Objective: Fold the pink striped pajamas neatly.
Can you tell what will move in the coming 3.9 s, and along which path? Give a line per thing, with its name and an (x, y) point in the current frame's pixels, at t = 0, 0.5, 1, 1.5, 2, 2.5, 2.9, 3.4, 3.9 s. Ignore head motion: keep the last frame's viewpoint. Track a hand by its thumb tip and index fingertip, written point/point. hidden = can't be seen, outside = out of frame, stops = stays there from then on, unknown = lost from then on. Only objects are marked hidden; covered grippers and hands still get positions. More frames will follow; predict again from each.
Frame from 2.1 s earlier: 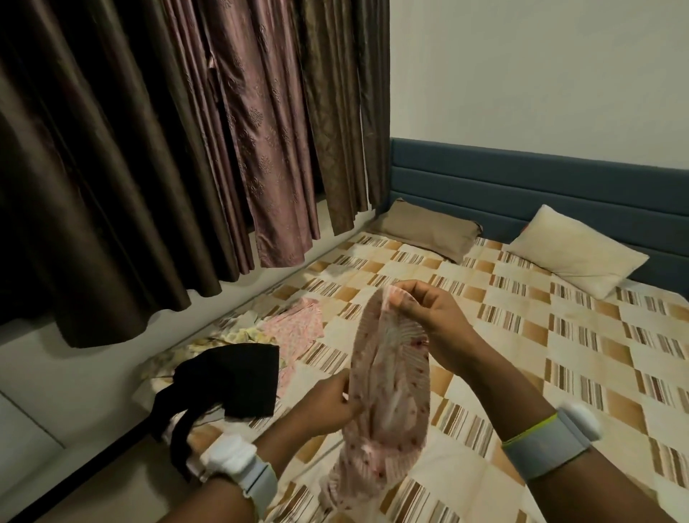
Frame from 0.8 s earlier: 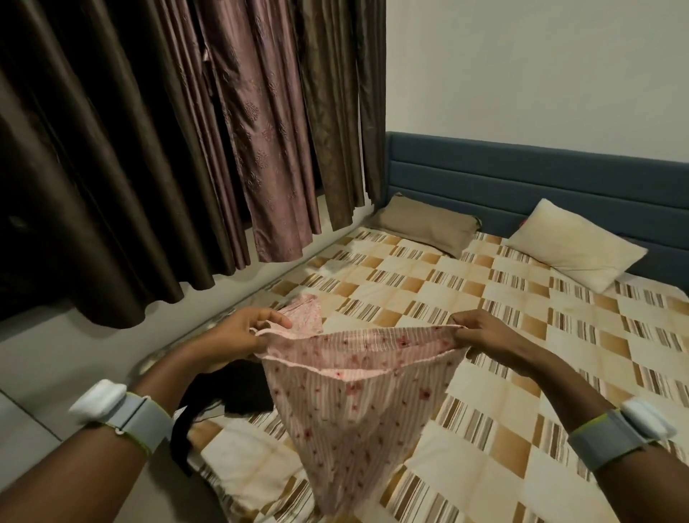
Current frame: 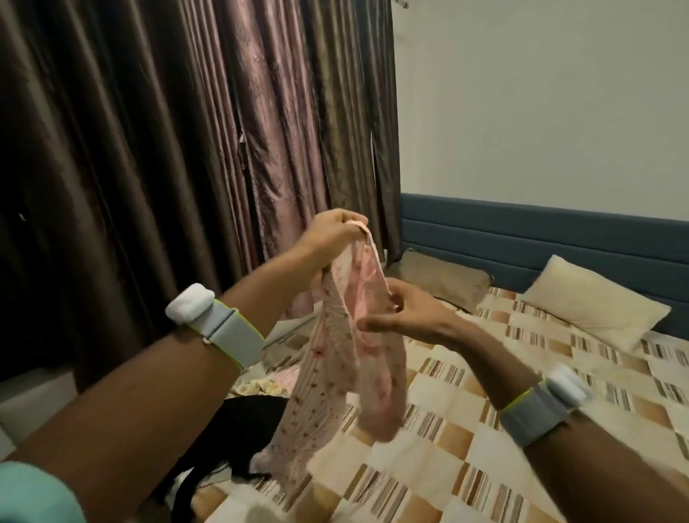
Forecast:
pink striped floral pajama pants: (342, 356) (342, 383) (356, 376) (355, 421) (367, 447) (324, 420) (381, 478) outside outside
left hand: (358, 239)/(367, 229) (248, 319)/(256, 312) (279, 266)/(288, 290) (310, 291)/(306, 318) (399, 325)/(391, 336) (355, 261)/(348, 283) (301, 362)/(303, 373) (378, 513)/outside outside
right hand: (359, 322)/(359, 294) (430, 295)/(429, 291) (454, 278)/(439, 296) (431, 303)/(422, 312) (391, 376)/(391, 367) outside/(308, 490) outside outside outside

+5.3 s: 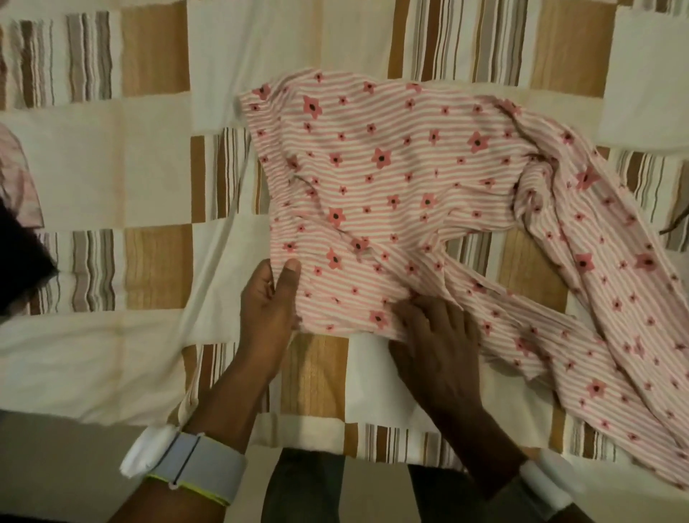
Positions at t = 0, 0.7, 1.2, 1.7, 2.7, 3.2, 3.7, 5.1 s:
pink striped floral pajama pants: (452, 210) (439, 238) (466, 328) (486, 319) (630, 235) (617, 234) (591, 248) (564, 356)
left hand: (297, 265)/(304, 258) (250, 302)/(225, 274) (536, 263)/(543, 236) (639, 240)/(651, 205) outside/(682, 134) outside/(659, 151) outside (651, 312)/(623, 303)
right hand: (393, 338)/(405, 312) (331, 387)/(337, 381) outside outside outside outside outside outside

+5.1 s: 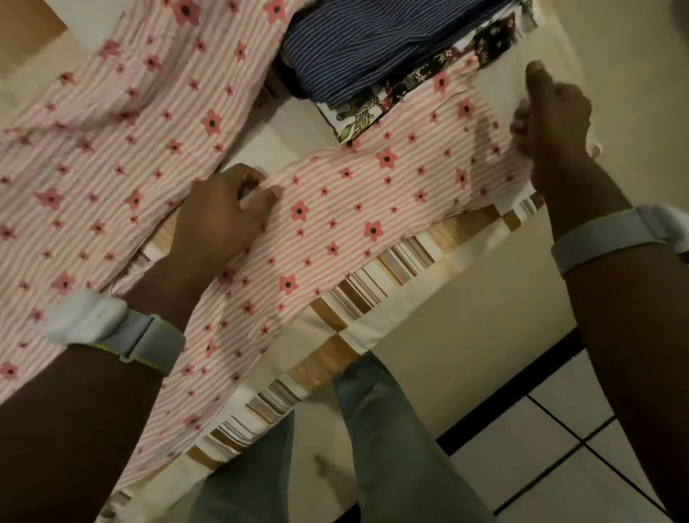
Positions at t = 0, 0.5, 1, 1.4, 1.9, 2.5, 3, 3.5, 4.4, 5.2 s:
pink striped floral pajama pants: (231, 286) (237, 286) (169, 281) (172, 274) (169, 275) (99, 300) (106, 304) (167, 276) (274, 209) (258, 232)
left hand: (274, 184)/(266, 189) (264, 176)/(260, 180) (287, 259)/(282, 239) (327, 289)/(277, 209) (66, 448)/(37, 450) (31, 501)/(43, 504) (83, 432)/(88, 402) (266, 315)/(256, 270) (412, 229)/(405, 220) (451, 228)/(425, 153)
right hand: (534, 62)/(520, 100) (495, 142)/(514, 173) (289, 252)/(282, 220) (413, 170)/(443, 125) (193, 395)/(166, 369) (152, 472)/(143, 463) (112, 401)/(107, 367) (330, 244)/(337, 195) (531, 164)/(546, 165) (476, 109)/(496, 98)

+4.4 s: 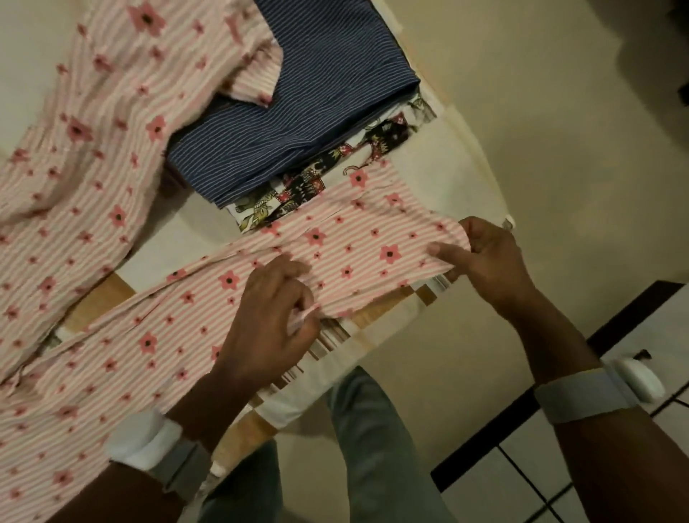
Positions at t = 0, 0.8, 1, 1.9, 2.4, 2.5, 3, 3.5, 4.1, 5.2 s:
pink striped floral pajama pants: (151, 313) (154, 323) (151, 318) (78, 338) (92, 340) (90, 343) (48, 381) (131, 378) (176, 377) (296, 328)
left hand: (314, 312)/(307, 303) (364, 303)/(336, 232) (363, 305)/(332, 232) (87, 293)/(67, 265) (33, 196)/outside (24, 194)/outside (15, 346)/outside (173, 421)/(177, 416) (232, 413)/(225, 408) (402, 237)/(394, 203)
right hand: (430, 246)/(444, 247) (377, 193)/(403, 179) (387, 178)/(406, 180) (314, 146)/(319, 120) (167, 60)/outside (173, 46)/outside (243, 98)/(255, 84) (382, 255)/(383, 250) (409, 263)/(424, 270) (426, 268)/(441, 255)

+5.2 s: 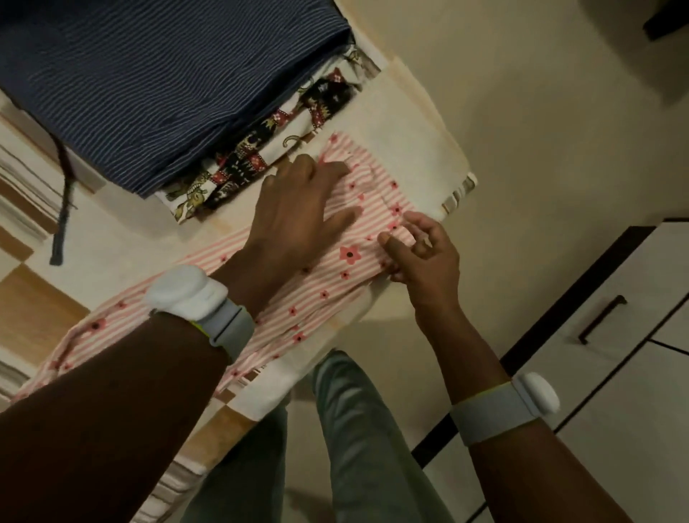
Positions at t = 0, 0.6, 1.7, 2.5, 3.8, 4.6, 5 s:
pink striped floral pajama pants: (253, 318) (250, 305) (105, 398) outside outside (76, 437) (89, 432)
left hand: (355, 208)/(344, 173) (341, 148)/(346, 158) (178, 331)/(177, 311) outside outside outside outside
right hand: (384, 240)/(401, 223) (380, 205)/(400, 190) (204, 332)/(196, 321) outside (77, 493)/(57, 466) (120, 431)/(140, 405) (212, 377)/(232, 352)

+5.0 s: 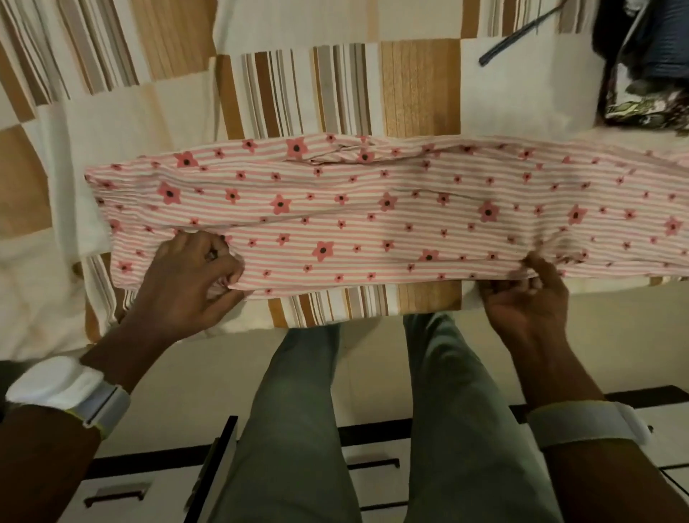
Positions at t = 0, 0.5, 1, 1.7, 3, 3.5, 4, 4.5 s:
pink striped floral pajama pants: (409, 213) (430, 206) (487, 198) (561, 184) (339, 213) (304, 217) (325, 211) (331, 216)
left hand: (244, 291)/(229, 278) (464, 228)/(472, 219) (599, 257)/(641, 199) outside (394, 178)/(409, 163) (385, 216)/(380, 167) (408, 247)/(385, 168) (370, 171)/(338, 146)
right hand: (521, 249)/(521, 243) (617, 239)/(606, 234) outside outside (391, 253)/(397, 225) (392, 200)/(399, 174) (531, 174)/(572, 147) (505, 199)/(507, 194)

